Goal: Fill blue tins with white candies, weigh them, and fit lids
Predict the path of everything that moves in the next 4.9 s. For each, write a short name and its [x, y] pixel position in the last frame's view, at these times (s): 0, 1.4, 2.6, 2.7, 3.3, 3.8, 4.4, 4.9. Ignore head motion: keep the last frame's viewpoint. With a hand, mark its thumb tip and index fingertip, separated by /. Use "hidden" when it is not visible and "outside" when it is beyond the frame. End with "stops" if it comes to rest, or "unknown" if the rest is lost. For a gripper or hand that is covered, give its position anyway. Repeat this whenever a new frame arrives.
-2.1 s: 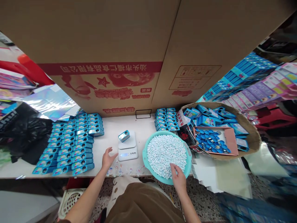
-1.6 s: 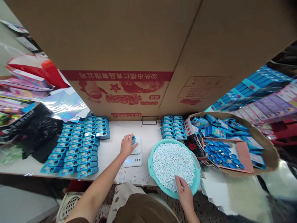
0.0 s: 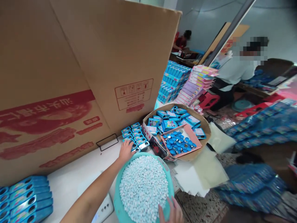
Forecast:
blue tin: [134, 151] [134, 152] [118, 166] [118, 165] [121, 165] [123, 168] [85, 200] [86, 196]
blue tin: hidden [132, 147] [116, 160] [116, 160] [116, 162] stops
blue tin: hidden [130, 142] [113, 155] stops
left hand: [135, 152]/[134, 144] [127, 160]/[137, 151] [112, 173]/[118, 163] [112, 175]/[117, 165] [119, 175]/[119, 167] [115, 177]/[118, 169] [78, 211]/[78, 201] [78, 222]/[69, 208]
right hand: [162, 204]/[169, 198] [166, 202]/[165, 207] [167, 205]/[167, 208] [167, 205]/[167, 208] [170, 204]/[172, 208] [168, 207]/[171, 211] [170, 209]/[172, 216] [169, 208]/[171, 214]

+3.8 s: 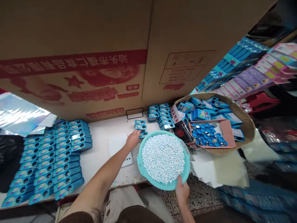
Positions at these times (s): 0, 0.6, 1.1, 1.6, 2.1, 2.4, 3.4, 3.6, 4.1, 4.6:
blue tin: [143, 134] [114, 145] [114, 142] [114, 142] [114, 142] [113, 142] [146, 157] [147, 156] [123, 149] [113, 141]
left hand: [138, 138]/[141, 133] [112, 149]/[111, 143] [110, 155]/[104, 145] [107, 180]/[103, 173] [109, 165]/[103, 156] [115, 146]/[108, 139] [145, 163]/[146, 154] [146, 162]/[147, 153] [128, 155]/[122, 147] [116, 145]/[110, 138]
right hand: [179, 173]/[177, 177] [179, 175]/[177, 180] [179, 174]/[177, 179] [187, 178]/[183, 179] [188, 183]/[186, 180] [191, 186]/[191, 180] [185, 177]/[181, 170] [186, 177]/[182, 171] [188, 180]/[184, 173] [185, 180]/[183, 174]

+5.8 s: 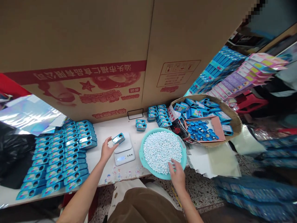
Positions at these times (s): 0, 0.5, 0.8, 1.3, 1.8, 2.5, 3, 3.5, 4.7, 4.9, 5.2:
blue tin: [118, 139] [118, 140] [118, 140] [116, 142] [98, 155] [88, 151] stops
blue tin: [141, 126] [141, 126] [141, 126] [141, 126] [141, 126] [141, 126] [141, 128] [127, 139] [118, 144] stops
left hand: [118, 144]/[112, 137] [114, 151]/[107, 145] [109, 155]/[104, 149] [115, 148]/[111, 139] [93, 159]/[98, 153] [108, 144]/[111, 138] [138, 129]/[141, 128] [126, 140]/[127, 134] [113, 163]/[108, 153] [114, 161]/[109, 151] [115, 156]/[110, 147]
right hand: [169, 163]/[169, 159] [154, 153]/[152, 152] [157, 155]/[156, 155] [149, 155]/[150, 154] [147, 167]/[148, 167] [150, 164]/[150, 164] [158, 157]/[156, 159] [165, 161]/[164, 161] [163, 163]/[163, 163] [164, 163]/[163, 163] [159, 160]/[158, 157]

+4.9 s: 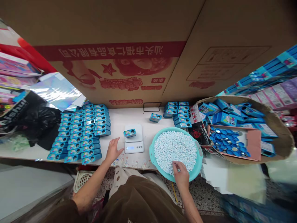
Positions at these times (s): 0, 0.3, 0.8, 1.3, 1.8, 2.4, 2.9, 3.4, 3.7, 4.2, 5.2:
blue tin: [129, 133] [129, 133] [129, 133] [129, 133] [129, 133] [129, 133] [129, 133] [129, 133] [129, 133] [128, 132] [101, 136]
handful of white candies: hidden hidden hidden [167, 149] [140, 132] [133, 129] [132, 129] [153, 142] hidden hidden hidden
left hand: [123, 147]/[120, 137] [125, 143]/[121, 134] [121, 148]/[117, 139] [117, 149]/[115, 141] [111, 148]/[111, 141] [103, 150]/[105, 145] [102, 148]/[104, 143] [104, 149]/[106, 145] [109, 150]/[110, 146] [125, 139]/[122, 128] [105, 137]/[106, 132]
right hand: [174, 164]/[173, 163] [169, 159]/[168, 156] [157, 149]/[159, 149] [169, 142]/[166, 148] [144, 126]/[142, 129] [140, 124]/[134, 126] [139, 124]/[132, 126] [158, 139]/[154, 141] [156, 148]/[159, 148] [157, 152]/[157, 150] [158, 157]/[158, 155]

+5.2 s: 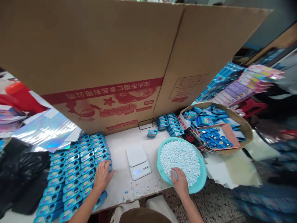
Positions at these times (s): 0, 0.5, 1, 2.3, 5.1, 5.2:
blue tin: [153, 133] [152, 132] [152, 130] [105, 172] stops
blue tin: [163, 121] [163, 121] [163, 121] [163, 121] [160, 122] [159, 127]

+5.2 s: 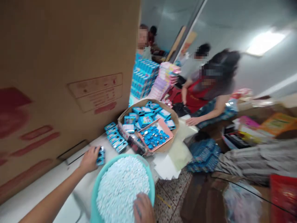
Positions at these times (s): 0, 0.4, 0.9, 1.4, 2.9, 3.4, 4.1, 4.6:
blue tin: [101, 162] [93, 179] [91, 189] outside outside stops
blue tin: [101, 155] [97, 169] [97, 173] stops
blue tin: [100, 150] [96, 162] [97, 165] stops
left hand: [99, 163]/[102, 148] [90, 183]/[91, 168] [85, 194]/[91, 187] outside unknown
right hand: [137, 209]/[133, 205] [137, 219]/[134, 216] outside/[133, 220] outside outside [117, 218]/[122, 222] [73, 207]/[68, 221] outside

